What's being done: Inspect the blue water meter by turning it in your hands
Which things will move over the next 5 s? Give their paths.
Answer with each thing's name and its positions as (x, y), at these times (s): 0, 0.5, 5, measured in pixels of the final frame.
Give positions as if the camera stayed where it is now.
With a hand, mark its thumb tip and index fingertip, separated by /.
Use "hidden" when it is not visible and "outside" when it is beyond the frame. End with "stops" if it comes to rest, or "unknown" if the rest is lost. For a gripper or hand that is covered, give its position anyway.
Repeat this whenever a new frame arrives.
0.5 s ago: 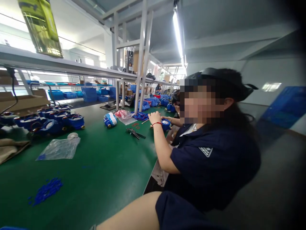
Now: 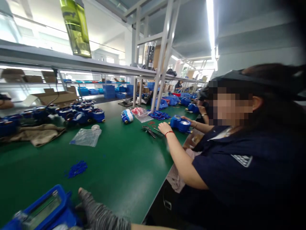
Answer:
blue water meter: (43, 216) outside hidden
right hand: outside/(72, 204) outside/(68, 209) (94, 175)/(91, 171)

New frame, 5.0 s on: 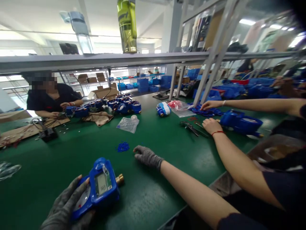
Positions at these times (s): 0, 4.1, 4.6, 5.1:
right hand: (136, 157)/(133, 153) (132, 166)/(133, 162) (130, 164)/(133, 161) (129, 162)/(128, 161)

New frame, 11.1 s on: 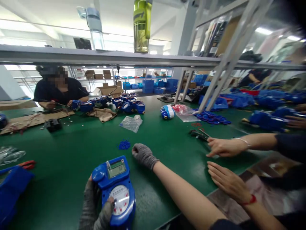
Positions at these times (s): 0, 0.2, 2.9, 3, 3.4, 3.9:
left hand: (110, 190)/(93, 175) (110, 191)/(92, 176) (105, 194)/(88, 181) (104, 194)/(88, 182) unknown
right hand: (134, 151)/(134, 152) (134, 167)/(133, 168) (128, 171)/(124, 168) (133, 154)/(132, 151) (132, 142)/(130, 141) (132, 137)/(132, 138)

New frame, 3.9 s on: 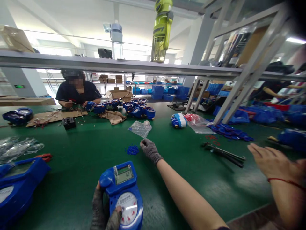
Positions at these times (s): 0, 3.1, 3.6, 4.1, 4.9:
right hand: (142, 143)/(141, 144) (149, 173)/(150, 170) (153, 171)/(150, 171) (150, 172)/(148, 173) (147, 186)/(142, 183)

